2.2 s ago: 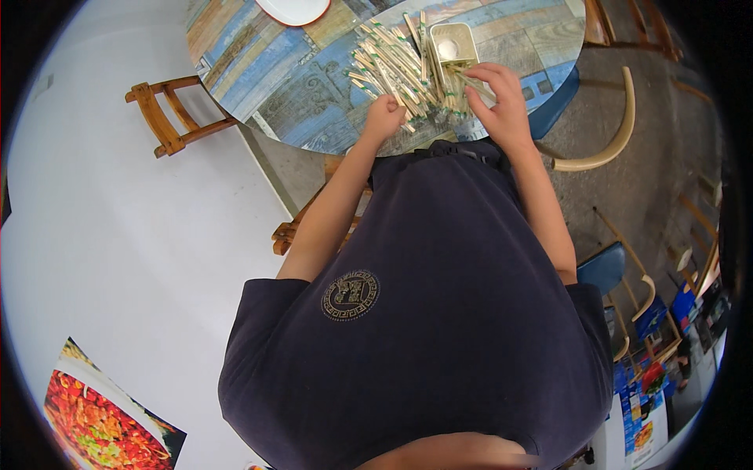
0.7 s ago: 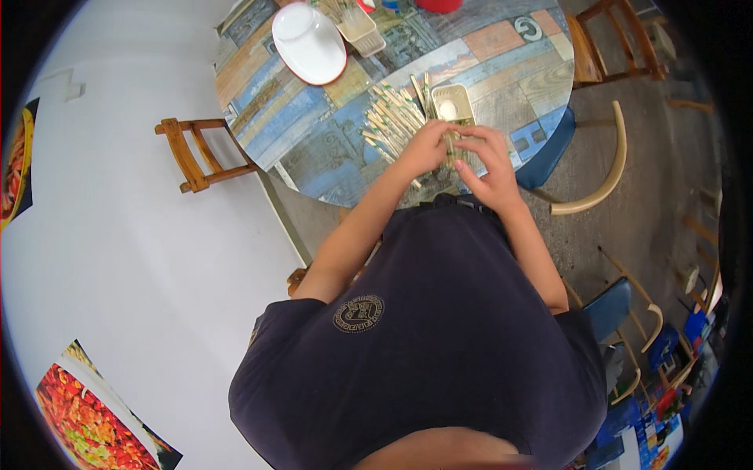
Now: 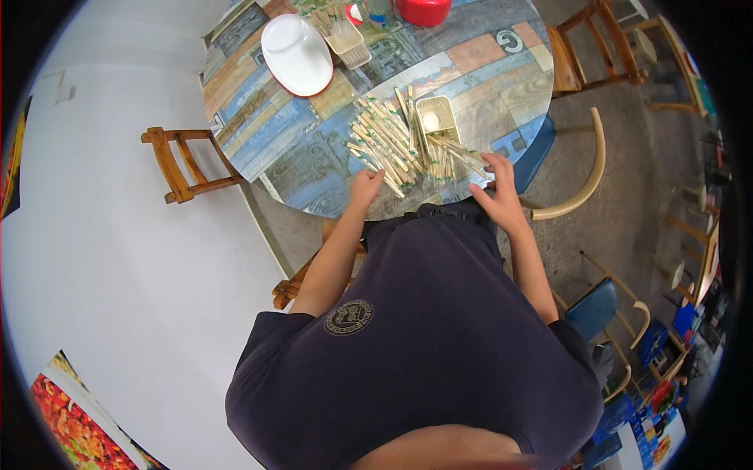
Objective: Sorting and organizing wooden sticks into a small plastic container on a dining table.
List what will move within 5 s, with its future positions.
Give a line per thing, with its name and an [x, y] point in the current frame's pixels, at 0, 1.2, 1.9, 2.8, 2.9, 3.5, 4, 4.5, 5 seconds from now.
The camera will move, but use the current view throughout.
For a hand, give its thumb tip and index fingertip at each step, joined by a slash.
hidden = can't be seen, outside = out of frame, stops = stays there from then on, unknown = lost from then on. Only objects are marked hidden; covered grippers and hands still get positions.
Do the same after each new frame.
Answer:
wrapped wooden chopsticks: hidden [354, 152] [455, 148] [449, 148] [453, 149] [475, 157] hidden hidden hidden
wrapped wooden chopsticks: hidden hidden hidden hidden hidden [366, 183] [439, 158] hidden hidden
left hand: [384, 171]/[378, 182] [375, 163]/[372, 165] [442, 156]/[445, 146] [389, 171]/[382, 184] [388, 171]/[381, 183] [377, 196]/[370, 202] [434, 174]/[432, 166] [388, 164]/[382, 151] [392, 159]/[385, 159]
right hand: [473, 186]/[484, 156] [458, 181]/[459, 154] [470, 168]/[474, 145] [461, 170]/[457, 159] [467, 172]/[463, 160] [503, 169]/[501, 161] [457, 164]/[451, 146] [452, 157]/[448, 149] [471, 158]/[468, 142]

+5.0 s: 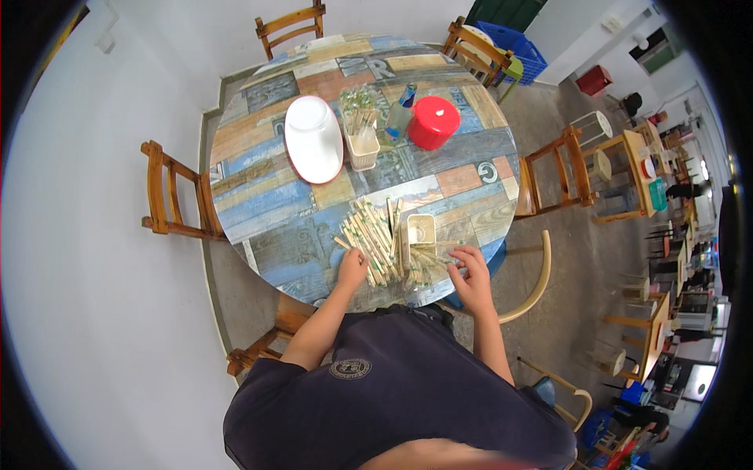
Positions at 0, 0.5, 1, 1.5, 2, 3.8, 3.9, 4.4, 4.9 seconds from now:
wrapped wooden chopsticks: hidden [390, 248] [407, 255] [455, 263] hidden hidden hidden hidden hidden
wrapped wooden chopsticks: hidden hidden hidden hidden hidden [355, 259] [356, 256] [349, 255] [340, 271]
left hand: [369, 259]/[363, 257] [393, 256]/[382, 249] [383, 257]/[378, 246] [368, 265]/[363, 259] [361, 272]/[354, 266] [366, 262]/[360, 256] [365, 263]/[359, 258] [358, 269]/[349, 256] [345, 285]/[339, 269]
right hand: [451, 267]/[452, 254] [444, 261]/[449, 241] [441, 266]/[441, 258] [466, 264]/[467, 258] [437, 267]/[438, 256] [437, 273]/[438, 267] [437, 269]/[439, 265] [435, 266]/[436, 263] [439, 264]/[440, 257]

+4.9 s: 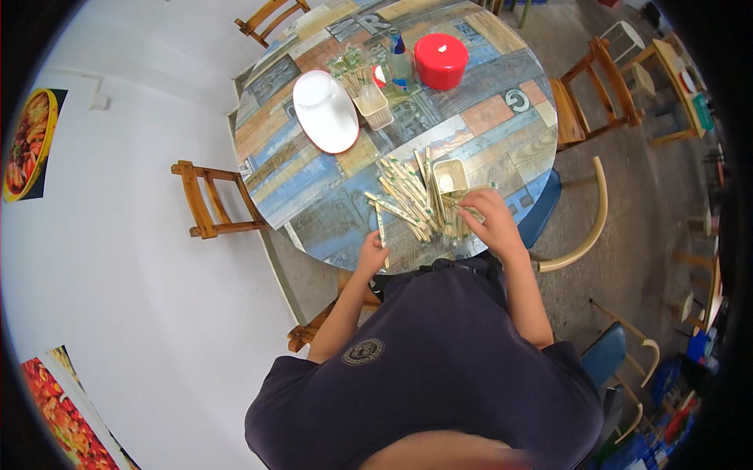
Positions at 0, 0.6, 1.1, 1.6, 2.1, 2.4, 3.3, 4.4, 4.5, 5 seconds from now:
wrapped wooden chopsticks: [382, 234] [419, 227] [461, 202] hidden hidden hidden hidden hidden hidden hidden
wrapped wooden chopsticks: hidden hidden hidden [393, 221] [369, 224] [368, 225] [372, 220] [466, 193] [468, 195] hidden
left hand: [389, 248]/[382, 232] [410, 235]/[415, 216] [408, 227]/[406, 216] [407, 225]/[399, 222] [385, 241]/[372, 234] [386, 242]/[373, 236] [391, 235]/[381, 228] [457, 221]/[448, 203] [463, 225]/[456, 203] [405, 210]/[402, 211]
right hand: [466, 214]/[467, 206] [459, 218]/[459, 185] [487, 204]/[484, 198] [485, 211]/[489, 186] [509, 220]/[512, 205] [487, 233]/[496, 209] [482, 256]/[485, 216] [489, 251]/[480, 223] stops

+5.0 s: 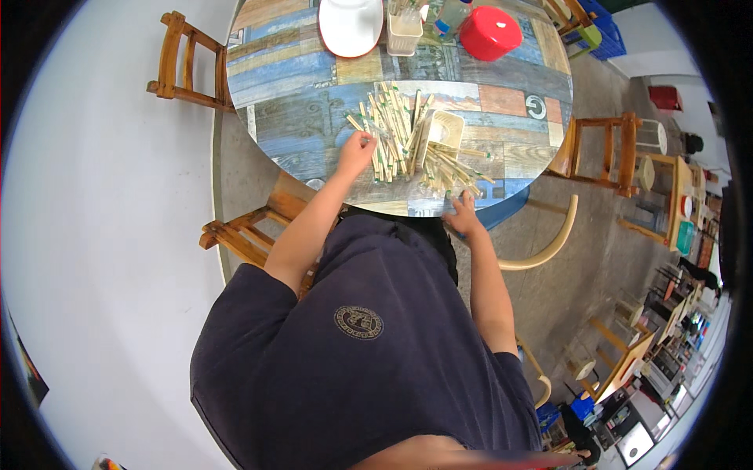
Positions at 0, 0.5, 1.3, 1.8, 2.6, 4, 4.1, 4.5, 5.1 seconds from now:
wrapped wooden chopsticks: [368, 139] [365, 142] [452, 163] [462, 172] hidden hidden hidden hidden hidden
wrapped wooden chopsticks: hidden hidden hidden hidden hidden [367, 159] [369, 160] [365, 166] [437, 162]
left hand: [380, 139]/[375, 140] [372, 149]/[363, 151] [423, 159]/[434, 150] [401, 155]/[408, 142] [378, 141]/[376, 133] [373, 154]/[362, 143] [374, 154]/[362, 144] [372, 155]/[361, 151] [433, 165]/[438, 154]
right hand: [444, 215]/[449, 190] [442, 216]/[450, 196] [442, 210]/[448, 190] [469, 192]/[484, 175] [418, 188]/[430, 163] [436, 200]/[437, 188] [437, 200]/[437, 187] [439, 197]/[440, 185] [452, 178]/[454, 163]

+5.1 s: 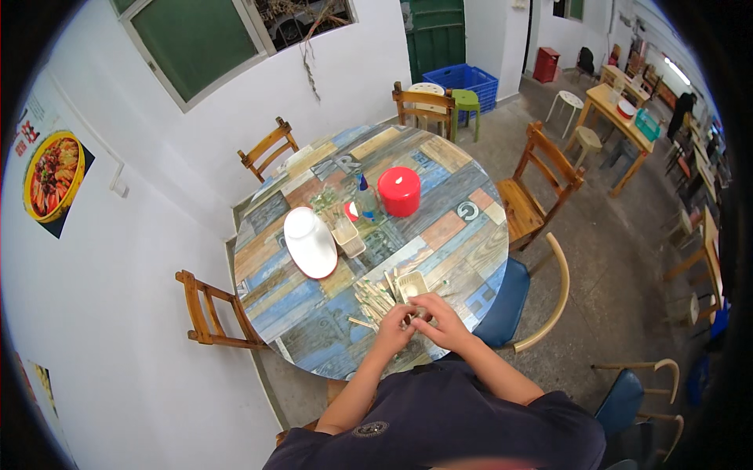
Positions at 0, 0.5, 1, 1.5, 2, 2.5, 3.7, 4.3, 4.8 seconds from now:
wrapped wooden chopsticks: hidden hidden hidden hidden hidden [374, 329] [473, 288] [420, 306] [428, 316]
left hand: [415, 317]/[413, 308] [397, 317]/[396, 311] [396, 327]/[384, 322] [380, 321]/[380, 319] [389, 327]/[382, 337] [385, 339]/[383, 340] [401, 358]/[397, 354] [399, 316]/[401, 310] [415, 318]/[420, 307]
right hand: [419, 318]/[415, 309] [419, 320]/[421, 318] [438, 322]/[434, 313] [447, 322]/[442, 316] [453, 321]/[448, 317] [459, 322]/[454, 318] [462, 286]/[461, 278] [435, 310]/[435, 300] [430, 328]/[427, 310]

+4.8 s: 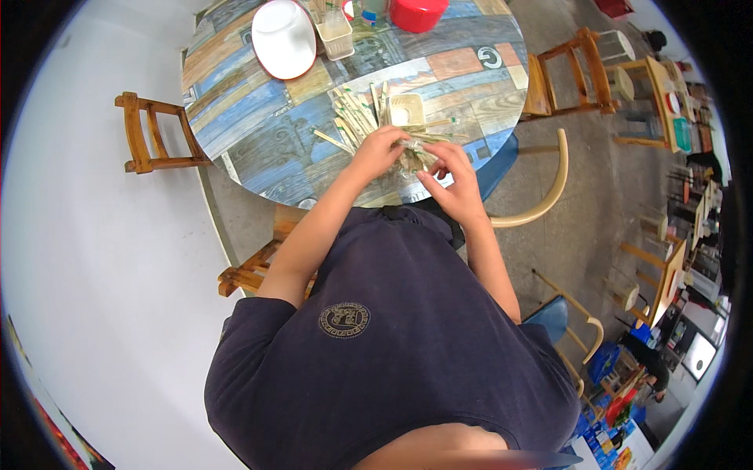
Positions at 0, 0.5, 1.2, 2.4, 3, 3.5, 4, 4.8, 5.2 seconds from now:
wrapped wooden chopsticks: hidden hidden hidden [352, 145] [342, 140] [418, 148] [413, 155] [417, 157] hidden
left hand: [400, 149]/[410, 138] [362, 144]/[366, 131] [372, 147]/[353, 145] [361, 151]/[354, 151] [358, 150]/[351, 156] [413, 156]/[419, 140] [409, 161]/[410, 144] [411, 160]/[409, 156] [354, 155]/[350, 157]
right hand: [426, 172]/[429, 147] [429, 156]/[425, 148] [468, 170]/[466, 164] [467, 176]/[465, 171] [464, 175]/[464, 165] [429, 156]/[428, 145] [421, 167]/[422, 159] [428, 167]/[429, 159] [450, 177]/[450, 170]

